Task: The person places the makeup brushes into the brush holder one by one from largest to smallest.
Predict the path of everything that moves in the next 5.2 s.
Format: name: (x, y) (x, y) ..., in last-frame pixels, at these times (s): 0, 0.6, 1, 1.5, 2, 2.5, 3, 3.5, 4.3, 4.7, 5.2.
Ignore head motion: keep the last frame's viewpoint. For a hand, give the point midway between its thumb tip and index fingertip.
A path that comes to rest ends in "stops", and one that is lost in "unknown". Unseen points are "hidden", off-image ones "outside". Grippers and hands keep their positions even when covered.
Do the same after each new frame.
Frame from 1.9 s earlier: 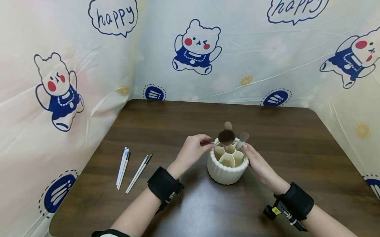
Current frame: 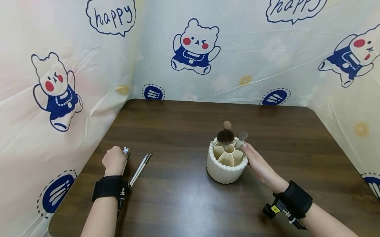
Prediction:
larger lavender brush: (125, 150) (125, 151) (129, 150) (154, 135) (195, 118) (214, 133) (217, 139) stops
left hand: (117, 157) (118, 158) (121, 155) (149, 125) (184, 111) (207, 126) (213, 138) (214, 143) (214, 144) (209, 145) (206, 158)

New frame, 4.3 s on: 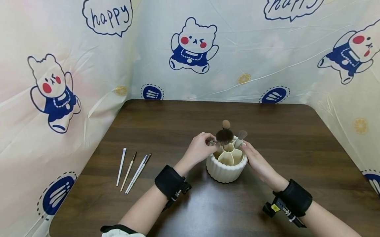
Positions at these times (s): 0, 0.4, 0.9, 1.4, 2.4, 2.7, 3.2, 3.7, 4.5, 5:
left hand: (213, 144) (208, 145) (205, 157) (203, 151) (202, 151) unknown

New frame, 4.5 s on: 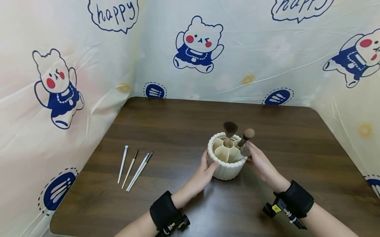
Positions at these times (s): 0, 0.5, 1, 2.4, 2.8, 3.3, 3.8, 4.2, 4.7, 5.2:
slim lavender brush: (122, 165) (122, 165) (122, 165) (127, 149) (126, 149) (127, 147) (143, 133) (179, 114) (211, 113) (222, 127)
left hand: (206, 155) (205, 154) (204, 153) (119, 152) (119, 155) (119, 152) (137, 122) (166, 101) (199, 106) (214, 121)

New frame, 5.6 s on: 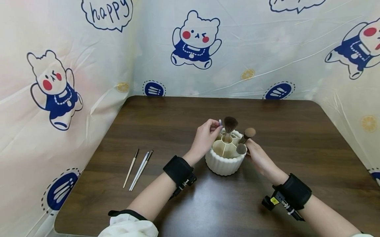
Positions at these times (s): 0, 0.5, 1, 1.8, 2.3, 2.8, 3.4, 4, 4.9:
white brush with dark bristles: (142, 170) (142, 170) (142, 170) (142, 170) (148, 159) (151, 153) (152, 152) (158, 143) (204, 111)
left hand: (216, 127) (217, 131) (217, 132) (204, 128) (159, 138) (145, 154) (144, 152) (151, 145) (195, 98)

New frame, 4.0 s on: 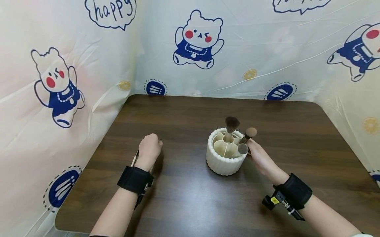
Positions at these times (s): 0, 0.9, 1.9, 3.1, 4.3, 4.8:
white brush with dark bristles: (160, 142) (209, 110) (227, 131) hidden hidden hidden
left hand: (153, 144) (198, 98) (220, 130) (203, 129) (131, 155) (132, 155)

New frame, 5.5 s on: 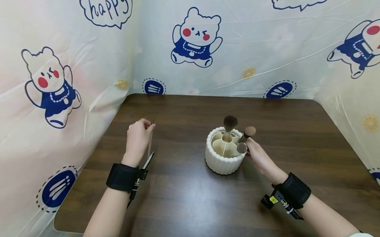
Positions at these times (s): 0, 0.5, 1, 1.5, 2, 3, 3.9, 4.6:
thin beige brush with brown tip: (150, 140) (192, 116) (214, 131) (218, 134) (218, 136) (215, 134) stops
thin white pointed brush: (148, 162) (148, 162) (148, 162) (148, 162) (148, 162) hidden (142, 171) (142, 171)
left hand: (147, 126) (181, 105) (207, 124) (214, 136) (216, 137) (184, 127) (142, 162) (142, 163)

